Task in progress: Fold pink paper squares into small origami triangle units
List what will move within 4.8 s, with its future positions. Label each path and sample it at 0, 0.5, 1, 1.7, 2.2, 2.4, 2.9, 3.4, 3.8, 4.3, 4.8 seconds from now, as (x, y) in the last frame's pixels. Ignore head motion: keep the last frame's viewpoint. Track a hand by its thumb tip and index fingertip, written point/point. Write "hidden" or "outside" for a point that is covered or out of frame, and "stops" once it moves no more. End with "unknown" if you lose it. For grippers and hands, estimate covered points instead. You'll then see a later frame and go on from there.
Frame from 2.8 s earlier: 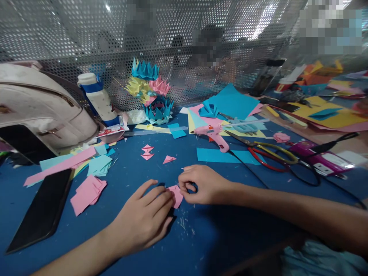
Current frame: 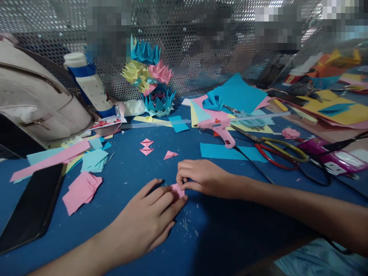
left hand: (176, 219)/(189, 197) (175, 219)/(188, 197) (173, 216)/(187, 195) (171, 215)/(187, 197) (169, 214)/(186, 198) (170, 216)/(187, 199) (171, 216)/(186, 205) (169, 214)/(185, 203) (169, 213)/(186, 202) (168, 212)/(185, 198) (169, 210)/(185, 196)
right hand: (179, 186)/(182, 188) (177, 188)/(180, 187) (177, 188)/(180, 187) (184, 189)/(180, 188) (197, 195)/(183, 192) (196, 191)/(182, 185) (180, 184)/(175, 187) (184, 193)/(183, 191) (177, 193)/(176, 188) (188, 199)/(183, 194) (189, 186)/(179, 185)

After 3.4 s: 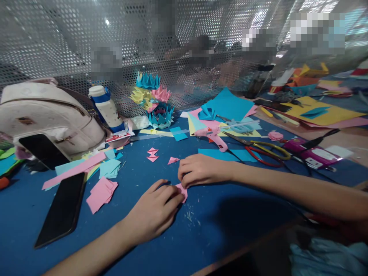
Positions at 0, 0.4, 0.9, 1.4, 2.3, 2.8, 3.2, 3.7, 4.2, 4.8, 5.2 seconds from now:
small folded pink paper: (182, 192) (182, 194) (181, 190) (182, 189) (182, 186) (189, 195) (182, 193) (182, 188) (182, 187) (183, 185) (185, 188)
left hand: (175, 205)/(187, 197) (174, 205)/(188, 195) (174, 204)/(186, 192) (174, 202)/(187, 192) (180, 202)/(185, 193) (178, 190)/(185, 197) (171, 182)/(178, 190) (190, 222)/(193, 201) (189, 221)/(192, 197) (186, 220)/(194, 193) (185, 222)/(192, 194)
right hand: (185, 187)/(185, 188) (180, 188)/(179, 186) (189, 192)/(185, 190) (189, 182)/(182, 184) (193, 187)/(190, 193) (186, 186)/(185, 188) (184, 185)/(188, 187) (187, 183)/(191, 184) (188, 180)/(188, 181) (188, 180)/(191, 181) (186, 182)/(189, 181)

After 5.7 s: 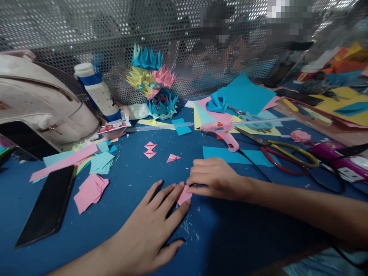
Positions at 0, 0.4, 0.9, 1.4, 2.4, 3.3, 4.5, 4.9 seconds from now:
small folded pink paper: (185, 195) (184, 195) (185, 196) (184, 196) (184, 195) (185, 197) (186, 203) (186, 201)
left hand: (179, 238)/(192, 203) (180, 241)/(191, 202) (183, 244)/(191, 203) (183, 243)/(191, 202) (182, 241)/(190, 203) (186, 230)/(187, 196) (181, 215)/(185, 203) (176, 214)/(183, 206)
right hand: (186, 189)/(191, 185) (187, 187)/(193, 184) (190, 183)/(195, 186) (190, 189)/(193, 187) (190, 186)/(194, 188) (188, 187)/(193, 188) (186, 194)/(189, 193) (195, 194)/(194, 195)

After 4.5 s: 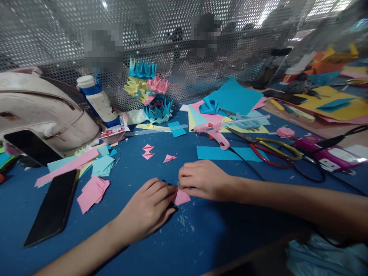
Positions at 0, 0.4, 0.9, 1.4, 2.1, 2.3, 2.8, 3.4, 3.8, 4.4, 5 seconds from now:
small folded pink paper: (181, 197) (181, 195) (182, 197) (182, 200) (173, 196) (172, 197) (174, 197) (174, 195) stops
left hand: (176, 207)/(180, 197) (171, 207)/(178, 200) (170, 201)/(176, 200) (172, 203)/(175, 204) (166, 187)/(167, 183) (168, 189)/(169, 186) (170, 187)/(169, 188) (167, 186)/(170, 189) (167, 186)/(170, 185) (166, 185)/(167, 190) (161, 195)/(169, 195)
right hand: (180, 189)/(184, 189) (188, 189)/(188, 190) (186, 192)/(190, 190) (185, 194)/(184, 192) (187, 199)/(178, 193) (187, 200)/(178, 194) (187, 199)/(179, 194) (185, 194)/(179, 190) (184, 193)/(180, 191) (184, 194)/(180, 191) (181, 194)/(179, 193)

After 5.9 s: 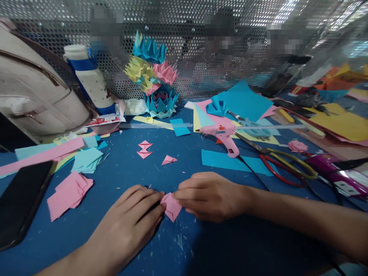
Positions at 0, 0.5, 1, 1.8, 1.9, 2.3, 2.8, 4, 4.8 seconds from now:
left hand: (159, 213)/(169, 207) (159, 210)/(173, 199) (157, 210)/(174, 202) (159, 212)/(173, 204) (159, 213)/(172, 204) (155, 215)/(170, 207) (151, 213)/(170, 204) (155, 207)/(174, 201) (161, 224)/(183, 211)

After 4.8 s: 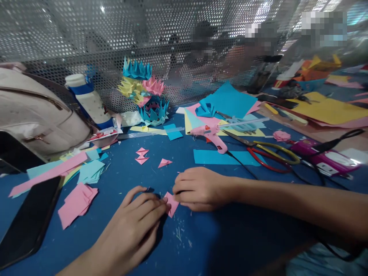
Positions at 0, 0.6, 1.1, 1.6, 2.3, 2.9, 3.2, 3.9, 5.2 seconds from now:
left hand: (158, 217)/(176, 204) (156, 209)/(172, 203) (165, 198)/(165, 193) (167, 200)/(166, 195) (171, 196)/(167, 192) (164, 194)/(165, 199) (164, 198)/(169, 201) (160, 217)/(171, 206) (159, 217)/(173, 207)
right hand: (181, 205)/(178, 201) (175, 200)/(172, 197) (174, 200)/(169, 192) (174, 205)/(171, 193) (168, 197)/(172, 197) (173, 195)/(174, 196) (176, 197)/(175, 195) (178, 201)/(187, 197) (173, 198)/(175, 199)

